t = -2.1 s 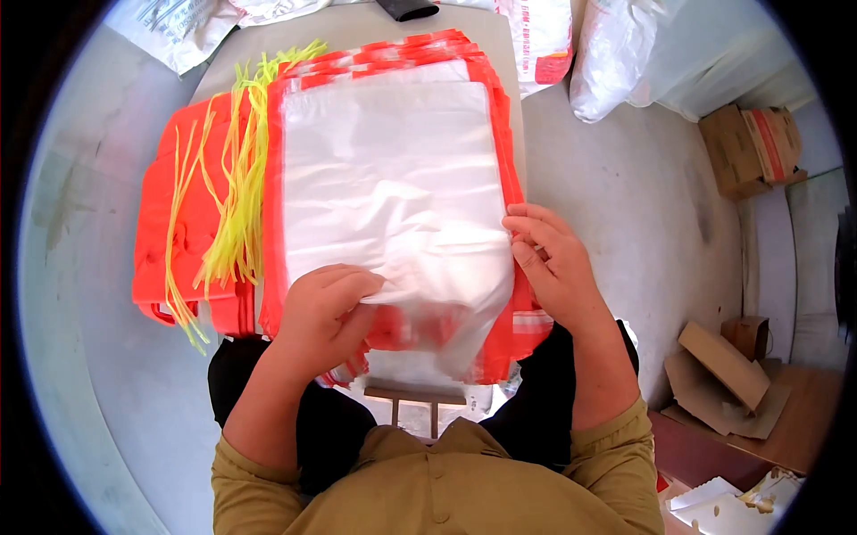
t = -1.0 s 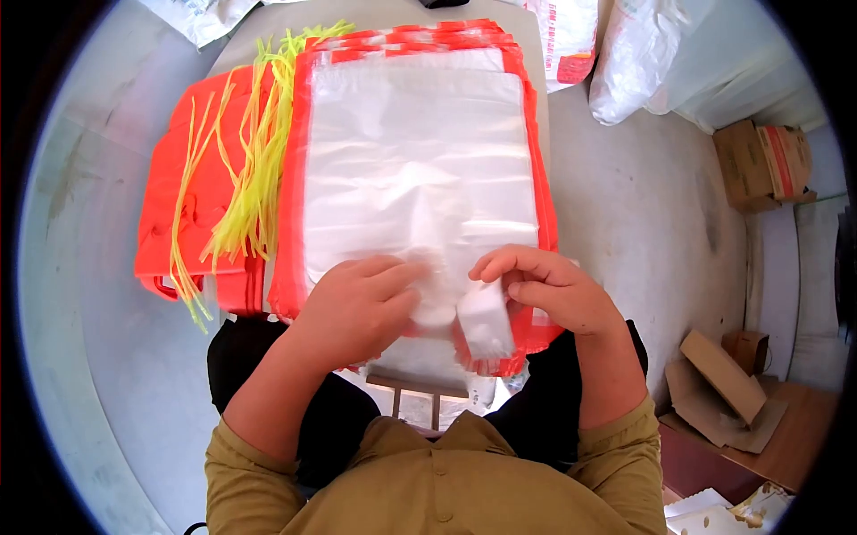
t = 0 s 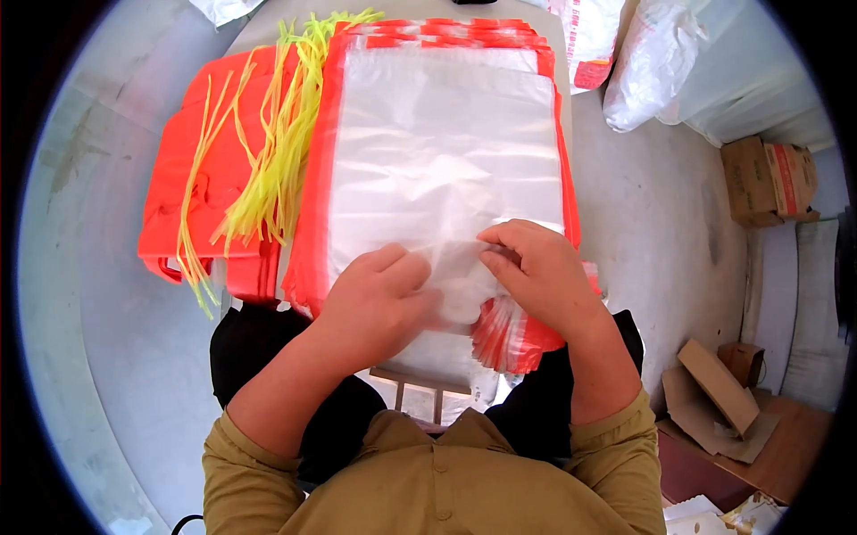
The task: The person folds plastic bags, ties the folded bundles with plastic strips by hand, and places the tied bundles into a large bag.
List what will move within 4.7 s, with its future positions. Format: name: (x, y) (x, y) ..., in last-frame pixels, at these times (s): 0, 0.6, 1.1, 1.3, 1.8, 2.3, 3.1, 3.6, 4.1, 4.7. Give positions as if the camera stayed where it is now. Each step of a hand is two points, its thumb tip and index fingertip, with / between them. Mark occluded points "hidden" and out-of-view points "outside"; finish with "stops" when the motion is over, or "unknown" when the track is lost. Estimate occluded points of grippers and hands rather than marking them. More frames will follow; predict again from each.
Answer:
left hand: (418, 312)/(430, 298) (439, 298)/(427, 292) (432, 276)/(419, 277) (432, 274)/(423, 266) (412, 279)/(434, 249) (407, 283)/(430, 252) (369, 256)/(365, 247) (366, 224)/(363, 225) (366, 212)/(349, 232) (356, 206)/(340, 225)
right hand: (488, 255)/(486, 240) (478, 262)/(471, 247) (475, 298)/(466, 290) (476, 293)/(465, 281) (483, 281)/(471, 265) (478, 279)/(463, 261) (499, 245)/(497, 238) (513, 225)/(509, 184) (551, 230)/(551, 200) (554, 219)/(553, 209)

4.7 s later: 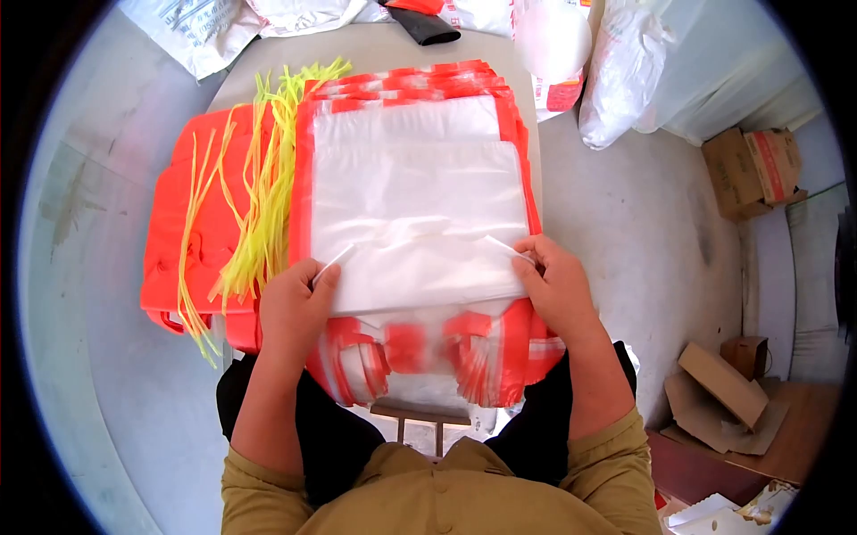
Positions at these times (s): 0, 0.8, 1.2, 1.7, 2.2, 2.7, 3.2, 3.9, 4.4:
left hand: (334, 268)/(323, 284) (369, 314)/(383, 275) (343, 308)/(355, 268) (344, 284)/(336, 247) (343, 267)/(339, 260) (340, 262)/(337, 253) (340, 251)/(333, 238) stops
right hand: (520, 262)/(520, 251) (479, 305)/(463, 272) (487, 294)/(460, 263) (476, 267)/(475, 227) (487, 253)/(493, 238) (487, 242)/(492, 238) (486, 226)/(490, 215) (481, 249)/(478, 235) (474, 285)/(449, 261)

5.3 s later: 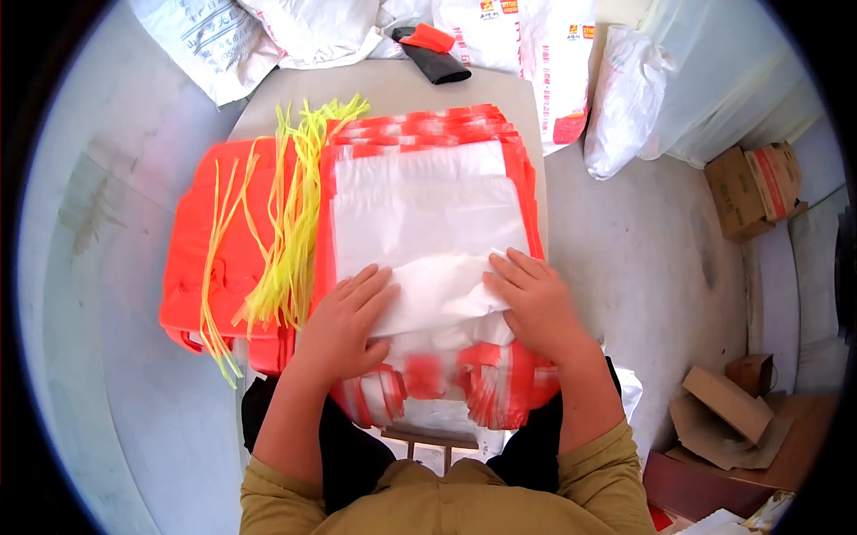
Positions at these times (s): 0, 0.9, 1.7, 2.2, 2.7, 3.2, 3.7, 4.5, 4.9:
bundle of translucent white plastic bags: (431, 262) (441, 300) (440, 274) (439, 276) (441, 278) (446, 280) (442, 277) (457, 267) (451, 273)
left hand: (383, 337)/(393, 290) (364, 325)/(369, 309) (363, 282)/(336, 244) (360, 290)/(354, 261) (408, 297)/(409, 254) (415, 322)/(402, 258) (397, 321)/(406, 266) (401, 300)/(412, 272) (434, 336)/(428, 290)
right hand: (511, 304)/(491, 278) (523, 300)/(516, 288) (530, 254)/(535, 235) (522, 250)/(522, 239) (437, 320)/(440, 264) (500, 280)/(504, 240) (494, 298)/(475, 274) (536, 252)/(554, 224) (513, 251)/(484, 225)

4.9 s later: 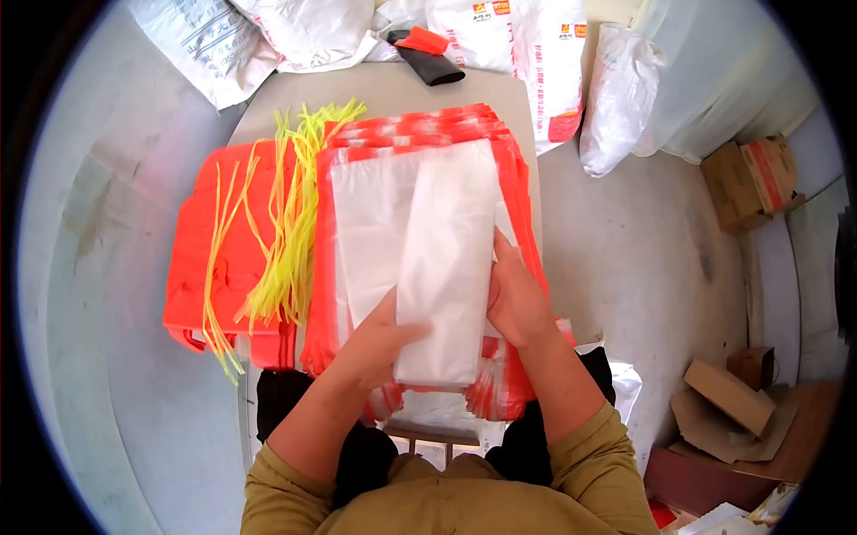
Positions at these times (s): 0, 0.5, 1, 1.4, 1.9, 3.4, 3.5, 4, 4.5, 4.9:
bundle of translucent white plastic bags: (446, 265) (432, 275) (432, 284) (434, 283) (433, 282) (433, 284) (433, 284) (439, 285) (443, 275) (441, 286)
yellow plastic strip: hidden hidden hidden hidden hidden hidden hidden (271, 230) (360, 252) (383, 252)
left hand: (430, 326)/(424, 283) (412, 358)/(387, 281) (273, 275)/(260, 252) (287, 256)/(280, 240) (290, 255)/(287, 248) (281, 254)/(283, 253) (282, 255)/(284, 254) (261, 246)/(269, 241) (394, 289)/(436, 300) (423, 311)/(437, 291)
right hand: (504, 241)/(477, 218) (450, 291)/(461, 227) (450, 290)/(448, 242) (455, 290)/(455, 245) (454, 293)/(455, 243) (455, 293)/(453, 247) (455, 293)/(453, 247) (462, 287)/(462, 240) (468, 269)/(470, 230) (461, 297)/(467, 242)

